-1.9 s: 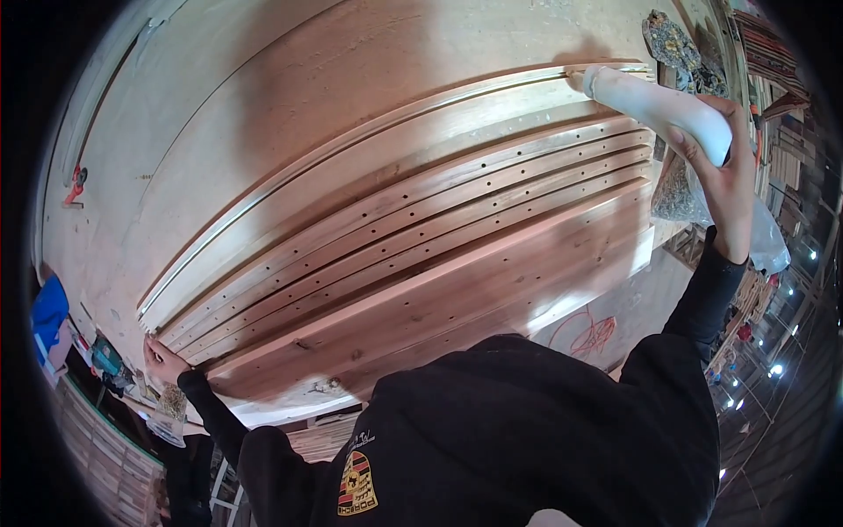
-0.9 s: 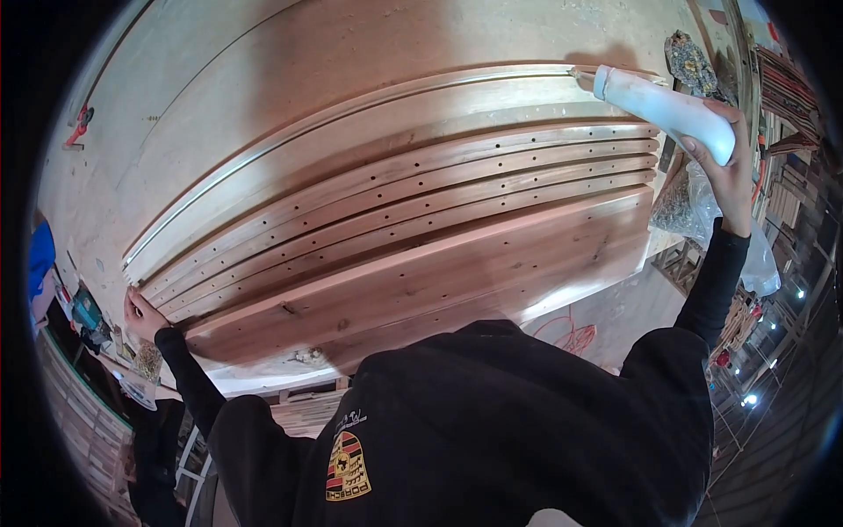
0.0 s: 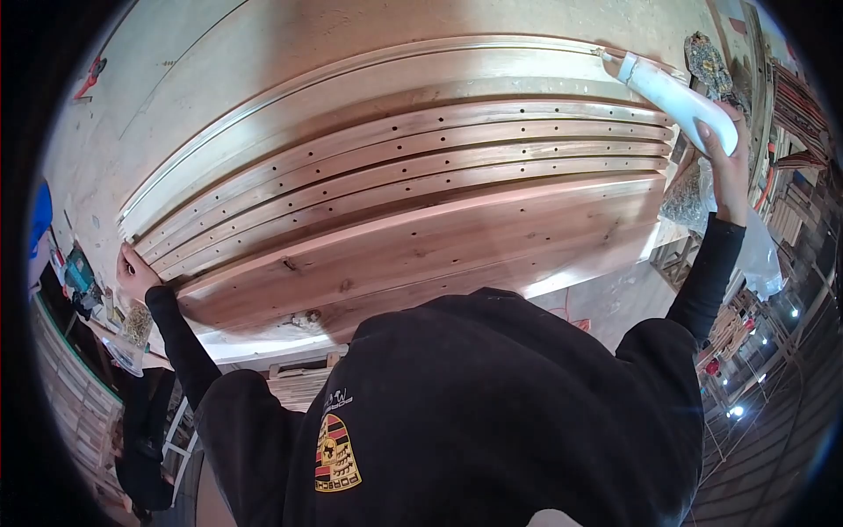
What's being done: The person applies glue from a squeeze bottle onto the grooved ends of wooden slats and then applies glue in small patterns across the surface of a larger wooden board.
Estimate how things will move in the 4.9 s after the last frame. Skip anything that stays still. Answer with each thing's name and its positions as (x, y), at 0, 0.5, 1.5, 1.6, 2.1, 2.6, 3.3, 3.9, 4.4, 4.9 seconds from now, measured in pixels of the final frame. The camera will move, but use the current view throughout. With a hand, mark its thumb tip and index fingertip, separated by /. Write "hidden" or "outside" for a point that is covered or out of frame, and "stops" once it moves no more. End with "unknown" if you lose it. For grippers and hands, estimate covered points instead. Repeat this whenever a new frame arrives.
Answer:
white glue squeeze bottle: (677, 100) (662, 105) (623, 92) (620, 91) (613, 91) (612, 100) (617, 106) (693, 238) (655, 332) (623, 330)
long pale grooved wooden slat: (369, 72) (369, 72) (369, 72) (369, 72) (369, 72) (369, 72) (369, 72) (369, 72) (397, 59) (408, 52)
left hand: (125, 247)/(125, 242) (126, 246)/(126, 243) (125, 245)/(126, 242) (125, 246)/(126, 242) (126, 244)/(126, 243) (127, 244)/(126, 241) (128, 241)/(126, 239) (125, 240)/(116, 242) (381, 122)/(317, 29) (401, 111)/(390, 65)
right hand: (702, 123)/(713, 104) (689, 127)/(694, 111) (650, 117)/(665, 92) (646, 116)/(662, 91) (648, 111)/(652, 91) (650, 120)/(642, 100) (659, 137)/(647, 114) (683, 258)/(669, 208) (645, 344)/(649, 314) (617, 353)/(618, 315)

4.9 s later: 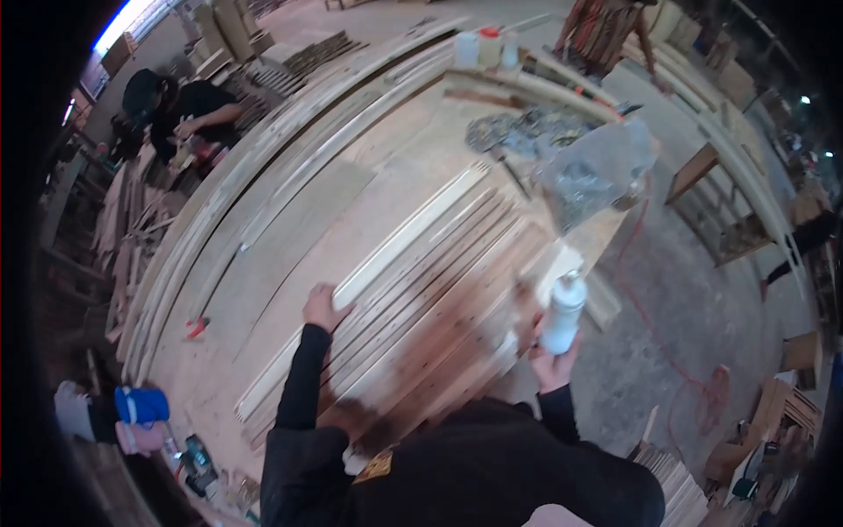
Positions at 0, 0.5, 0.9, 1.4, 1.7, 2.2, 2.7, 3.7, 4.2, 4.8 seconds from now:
white glue squeeze bottle: (564, 314) (552, 314) (559, 327) (570, 335) (569, 340) (564, 337) (535, 308) (456, 304) (456, 300) (445, 296)
long pale grooved wooden slat: (353, 285) (338, 283) (337, 281) (381, 236) (390, 229) (387, 231) (326, 293) (301, 253) (279, 245) (260, 255)
left hand: (352, 306)/(338, 291) (374, 275)/(352, 253) (434, 219)/(415, 196) (453, 205)/(435, 179) (459, 201)/(441, 174) (476, 154)/(474, 155) (394, 275)/(388, 283) (299, 275)/(284, 261) (276, 263)/(263, 251) (264, 307)/(238, 297)
right hand: (584, 332)/(547, 310) (572, 331)/(538, 311) (585, 343)/(558, 323) (594, 353)/(572, 332) (594, 357)/(574, 337) (589, 353)/(567, 333) (566, 319)/(535, 302) (490, 300)/(467, 290) (486, 293)/(466, 285) (478, 288)/(443, 288)

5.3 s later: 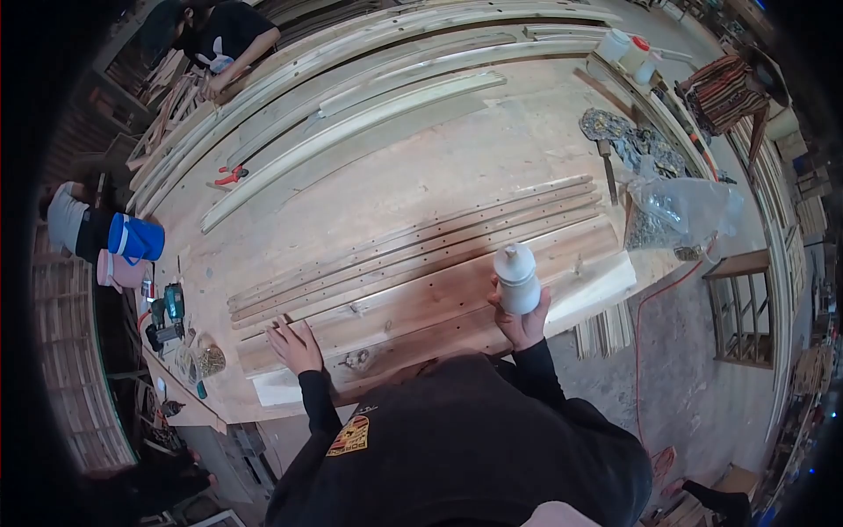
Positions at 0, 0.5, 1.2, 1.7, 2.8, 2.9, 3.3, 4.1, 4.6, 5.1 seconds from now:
white glue squeeze bottle: (518, 278) (492, 302) (339, 290) (302, 325) (235, 317) (231, 311) (222, 315) (216, 308) (214, 319) (220, 318)
left hand: (303, 323)/(276, 316) (306, 333)/(281, 324) (275, 396)/(251, 389) (257, 386)/(264, 389) (237, 405)/(242, 402) (241, 410)/(244, 405) (269, 444)/(272, 441) (308, 479)/(299, 466) (297, 473)/(283, 467) (294, 472)/(279, 467)
right hand: (549, 287)/(504, 270) (516, 308)/(471, 291) (359, 310)/(345, 284) (317, 338)/(312, 323) (222, 289)/(225, 286) (218, 286)/(224, 283) (197, 286)/(204, 289) (195, 283)/(198, 280) (185, 287)/(196, 297) (193, 286)/(198, 297)

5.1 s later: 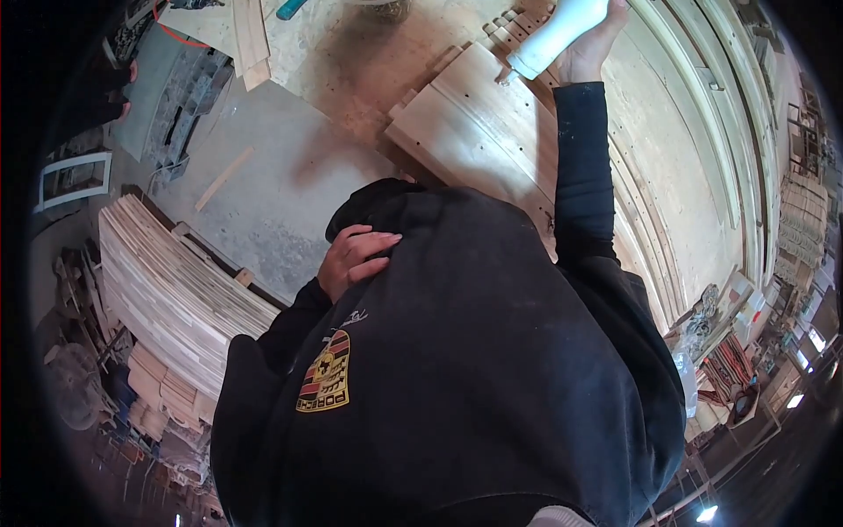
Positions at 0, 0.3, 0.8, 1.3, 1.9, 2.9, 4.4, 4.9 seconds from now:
white glue squeeze bottle: (558, 33) (557, 28) (547, 25) (549, 23) (562, 41) (563, 70) (618, 128) (622, 147)
right hand: (625, 1)/outside (627, 3)/outside outside outside (636, 26)/(595, 1) (643, 64)/(599, 31) (686, 144)/(662, 104) (695, 171)/(672, 129)

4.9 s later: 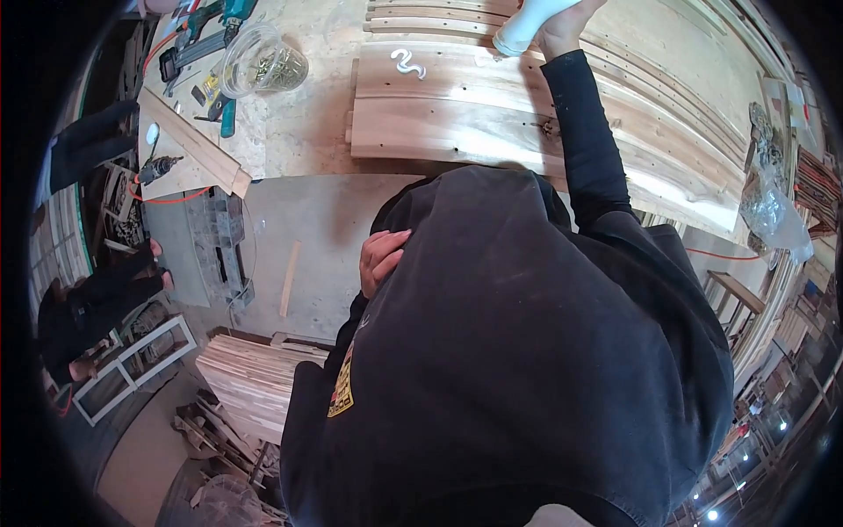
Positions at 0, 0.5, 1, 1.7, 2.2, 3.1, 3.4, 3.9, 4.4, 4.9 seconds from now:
white glue squeeze bottle: (531, 18) (528, 38) (558, 54) (665, 68) (601, 63) (607, 77) (611, 82) (642, 84) (713, 102) (686, 91)
left hand: (413, 262)/(401, 249) (411, 266)/(401, 251) (416, 271)/(404, 256) (392, 226)/(374, 219) (438, 264)/(445, 264) (434, 256)/(444, 253) (438, 255)/(448, 250) (447, 251)/(456, 249) (438, 235)/(449, 232) (436, 227)/(447, 223)
right hand: outside (606, 2)/outside (638, 36)/(587, 10) (720, 75)/(689, 49) (669, 17)/(625, 4) (670, 31)/(624, 16) (681, 40)/(637, 22) (699, 65)/(670, 49) (755, 109)/(736, 91) (730, 81)/(703, 63)

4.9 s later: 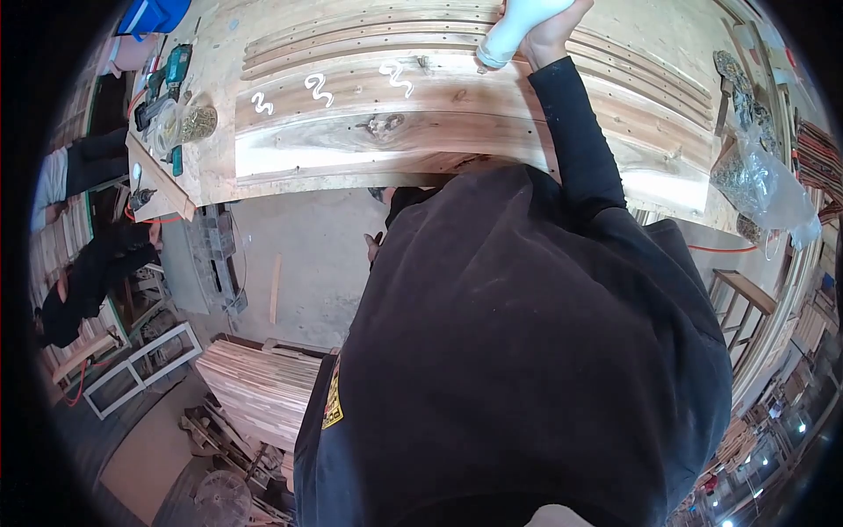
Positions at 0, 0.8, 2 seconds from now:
white glue squeeze bottle: (522, 21) (529, 32) (679, 99)
right hand: outside outside (735, 120)/(707, 80)

